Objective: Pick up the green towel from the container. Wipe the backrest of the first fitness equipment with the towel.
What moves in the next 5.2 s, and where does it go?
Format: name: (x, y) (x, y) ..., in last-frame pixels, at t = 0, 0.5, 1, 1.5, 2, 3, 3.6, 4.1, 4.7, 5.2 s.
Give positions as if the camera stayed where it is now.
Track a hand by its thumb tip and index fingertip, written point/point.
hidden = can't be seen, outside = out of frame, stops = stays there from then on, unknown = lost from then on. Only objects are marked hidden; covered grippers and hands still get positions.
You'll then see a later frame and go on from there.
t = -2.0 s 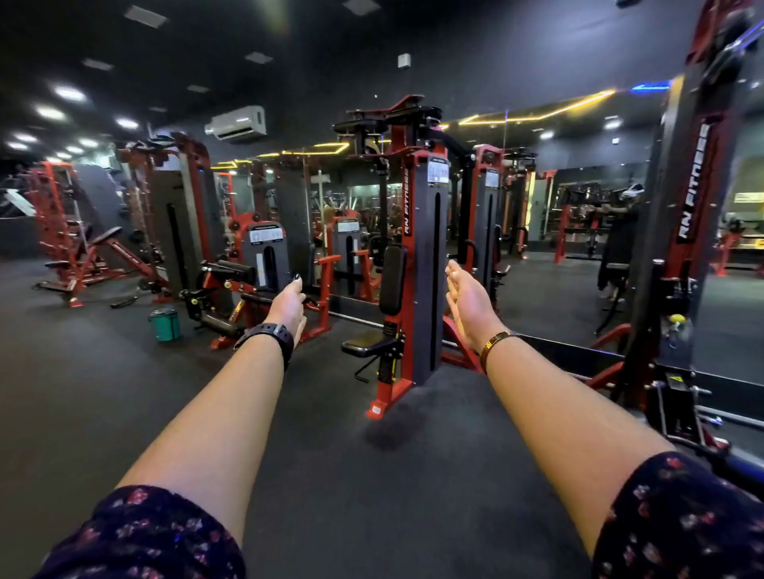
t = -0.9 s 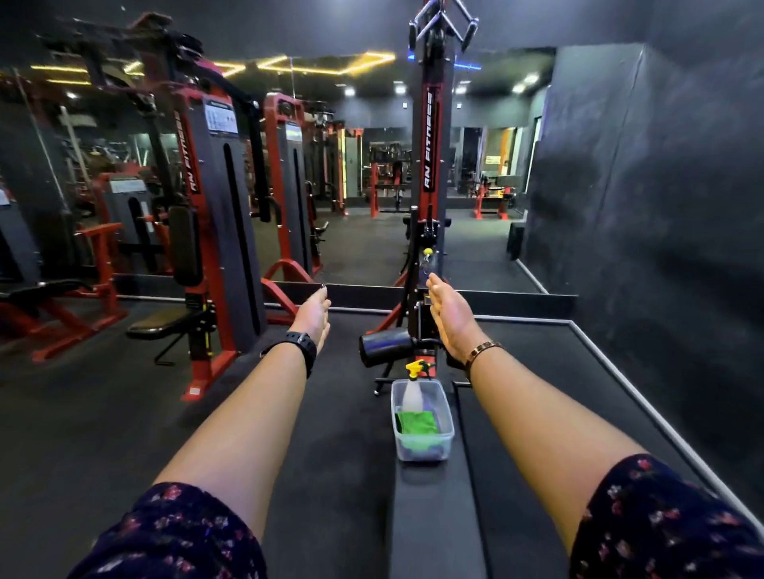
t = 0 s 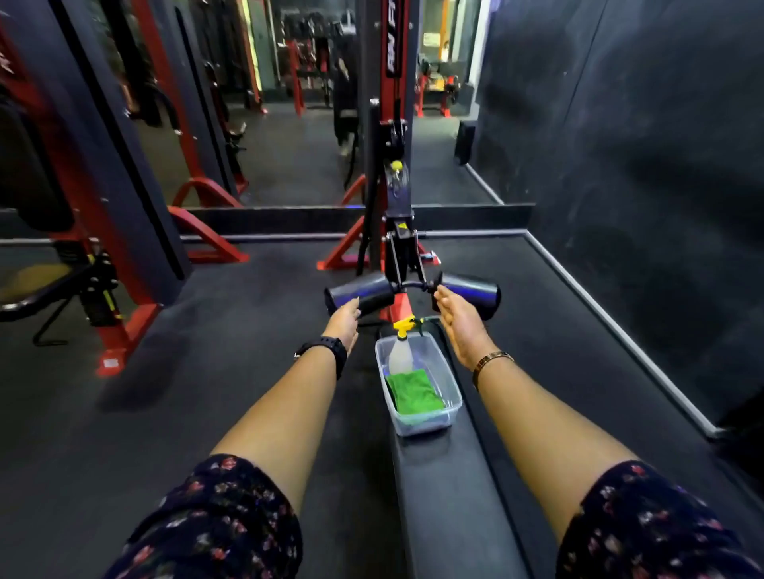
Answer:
green towel: (414, 393) (414, 393) (414, 393) (415, 392) (418, 393) (422, 268) (392, 227) (271, 219) (37, 227) outside
left hand: (357, 300)/(357, 303) (394, 329)/(400, 336) (408, 358)/(416, 357) (407, 386)/(389, 388) (408, 386)/(402, 395) (404, 250)/(403, 259) (362, 208)/(361, 212) (228, 201)/(231, 206) outside outside
right hand: (440, 300)/(436, 288) (439, 331)/(434, 324) (436, 360)/(434, 355) (423, 389)/(424, 383) (418, 387)/(420, 388) (436, 251)/(436, 253) (414, 202)/(419, 213) (284, 190)/(290, 196) (52, 188)/(64, 197) outside

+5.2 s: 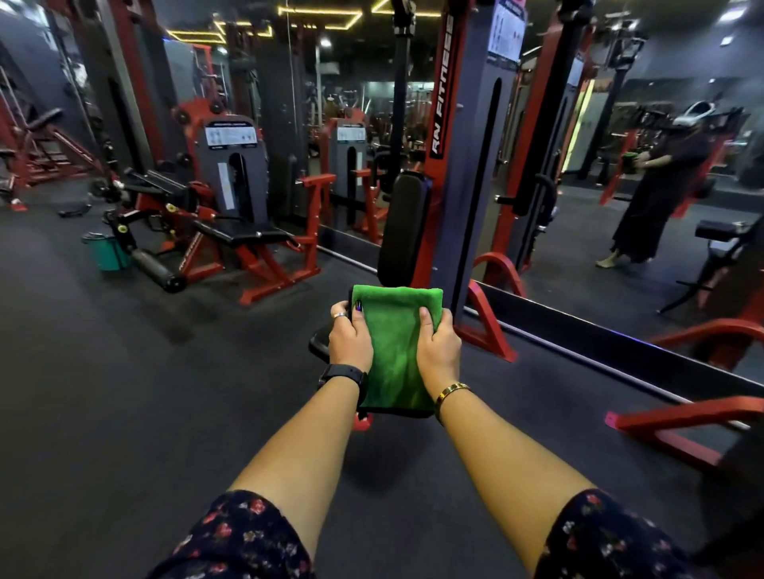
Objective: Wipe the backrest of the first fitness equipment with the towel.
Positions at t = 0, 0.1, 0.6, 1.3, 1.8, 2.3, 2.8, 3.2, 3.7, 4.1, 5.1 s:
green towel: (396, 349) (385, 328) (341, 261) (341, 231) (372, 215) (386, 214) (413, 211) (411, 209) (406, 202) (404, 210) (412, 208)
left hand: (354, 307)/(353, 309) (345, 286)/(345, 289) (312, 234)/(313, 238) (327, 209)/(329, 213) (364, 198)/(366, 201) (386, 197)/(389, 199) (402, 178)/(407, 181) (418, 176)/(426, 177) (411, 181)/(424, 177) stops
right hand: (426, 309)/(426, 317) (411, 285)/(412, 294) (359, 234)/(366, 242) (358, 213)/(364, 220) (387, 202)/(392, 208) (400, 203)/(405, 211) (423, 205)/(425, 212) (426, 202)/(433, 204) (397, 199)/(418, 190) (400, 208)/(416, 195) (418, 189)/(431, 197)

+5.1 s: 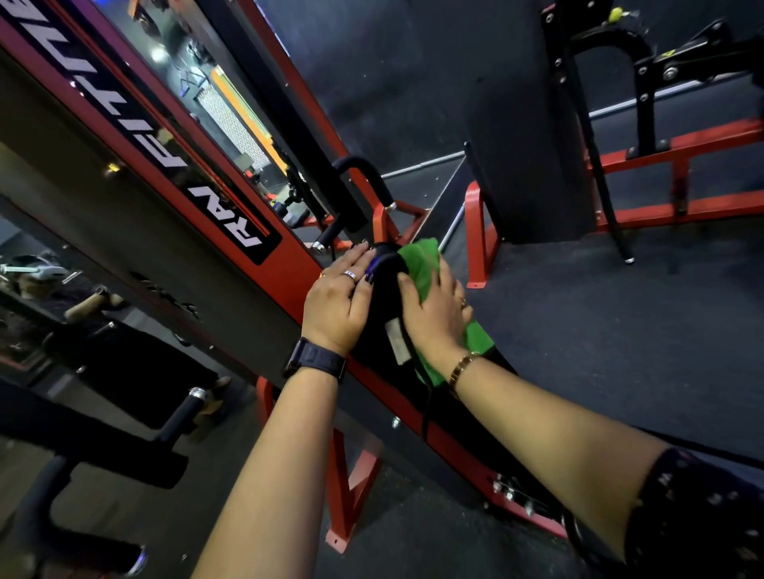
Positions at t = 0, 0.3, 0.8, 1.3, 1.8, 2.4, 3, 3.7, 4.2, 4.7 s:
green towel: (439, 304) (465, 339) (462, 332) (433, 313) (448, 317) (432, 291) (468, 330) (477, 395) (491, 396) (476, 416)
left hand: (366, 277)/(371, 250) (367, 276)/(374, 251) (367, 275)/(376, 252) (354, 272)/(372, 249) (371, 283)/(373, 248) (384, 290)/(391, 249) (380, 287)/(393, 258) (383, 285)/(394, 258) (378, 286)/(393, 258) (376, 285)/(395, 257)
right hand: (396, 275)/(424, 252) (435, 304)/(467, 288) (416, 308)/(446, 274) (390, 325)/(397, 270) (402, 299)/(436, 257) (398, 285)/(418, 248) (444, 317)/(475, 295) (447, 359)/(496, 342) (443, 393)/(469, 346) (440, 443)/(419, 414)

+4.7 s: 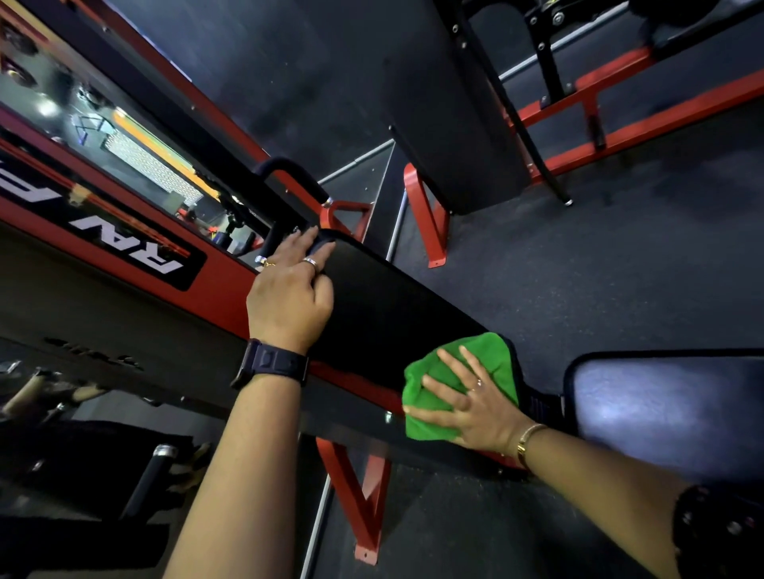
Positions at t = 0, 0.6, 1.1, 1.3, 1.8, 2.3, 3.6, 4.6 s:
green towel: (460, 386) (433, 363) (455, 312) (471, 326) (470, 325) (478, 338) (522, 404) (469, 347)
left hand: (317, 276)/(331, 243) (320, 278)/(333, 243) (351, 248)/(366, 243) (374, 253)/(385, 251) (375, 271)/(375, 270) (381, 262)/(402, 254) stops
right hand: (433, 424)/(402, 400) (392, 400)/(376, 342) (419, 308)/(426, 272) (416, 300)/(426, 271) (429, 300)/(438, 275) (434, 309)/(449, 286) (505, 358)/(521, 361) (435, 316)/(461, 295)

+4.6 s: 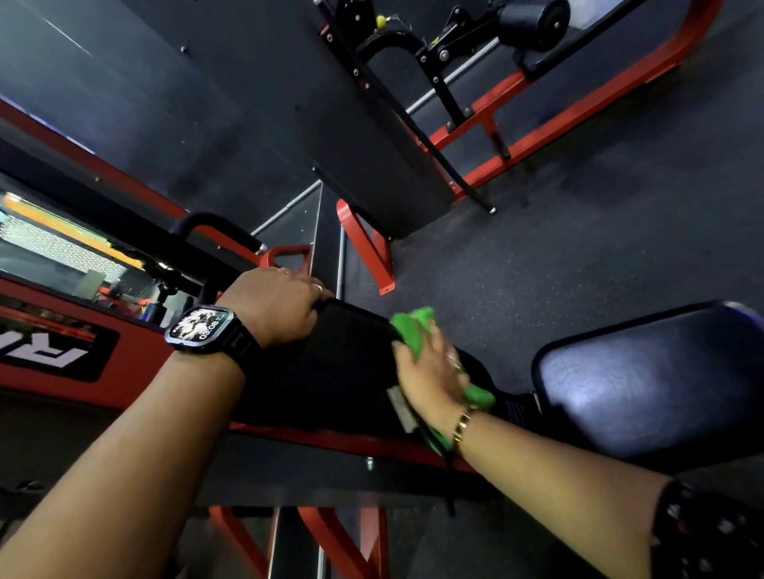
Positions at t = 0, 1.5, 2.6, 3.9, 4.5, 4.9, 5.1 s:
green towel: (434, 368) (338, 378) (233, 297) (466, 360) (452, 426) (373, 354) (316, 329)
left hand: (319, 299)/(343, 286) (275, 270)/(288, 267) (238, 382)/(201, 362) (233, 390)/(201, 371) (236, 385)/(206, 366) (236, 382)/(212, 363) (225, 386)/(208, 357)
right hand: (393, 343)/(414, 315) (288, 434)/(269, 352) (172, 346)/(158, 322) (443, 338)/(446, 339) (452, 375)/(464, 388) (344, 341)/(375, 331) (273, 307)/(289, 273)

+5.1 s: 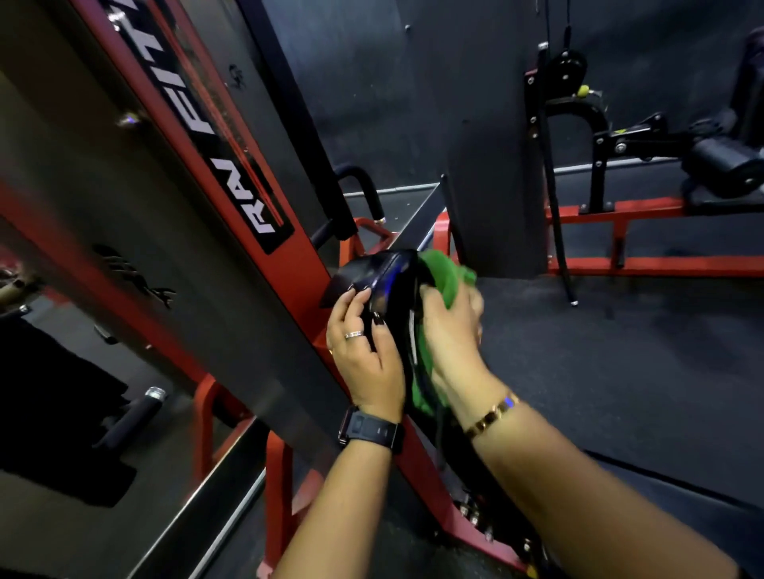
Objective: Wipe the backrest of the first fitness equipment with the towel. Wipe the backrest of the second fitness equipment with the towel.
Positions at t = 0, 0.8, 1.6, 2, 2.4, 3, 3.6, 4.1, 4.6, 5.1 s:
green towel: (439, 316) (424, 372) (486, 428) (458, 293) (387, 359) hidden hidden hidden hidden hidden
left hand: (371, 317)/(365, 288) (381, 271)/(401, 247) (382, 270)/(401, 244) (400, 280)/(405, 258) (375, 369)/(360, 339) unknown
right hand: (424, 282)/(442, 263) (401, 428)/(379, 384) (488, 460)/(447, 446) (463, 325)/(448, 263) (396, 401)/(365, 350) unknown

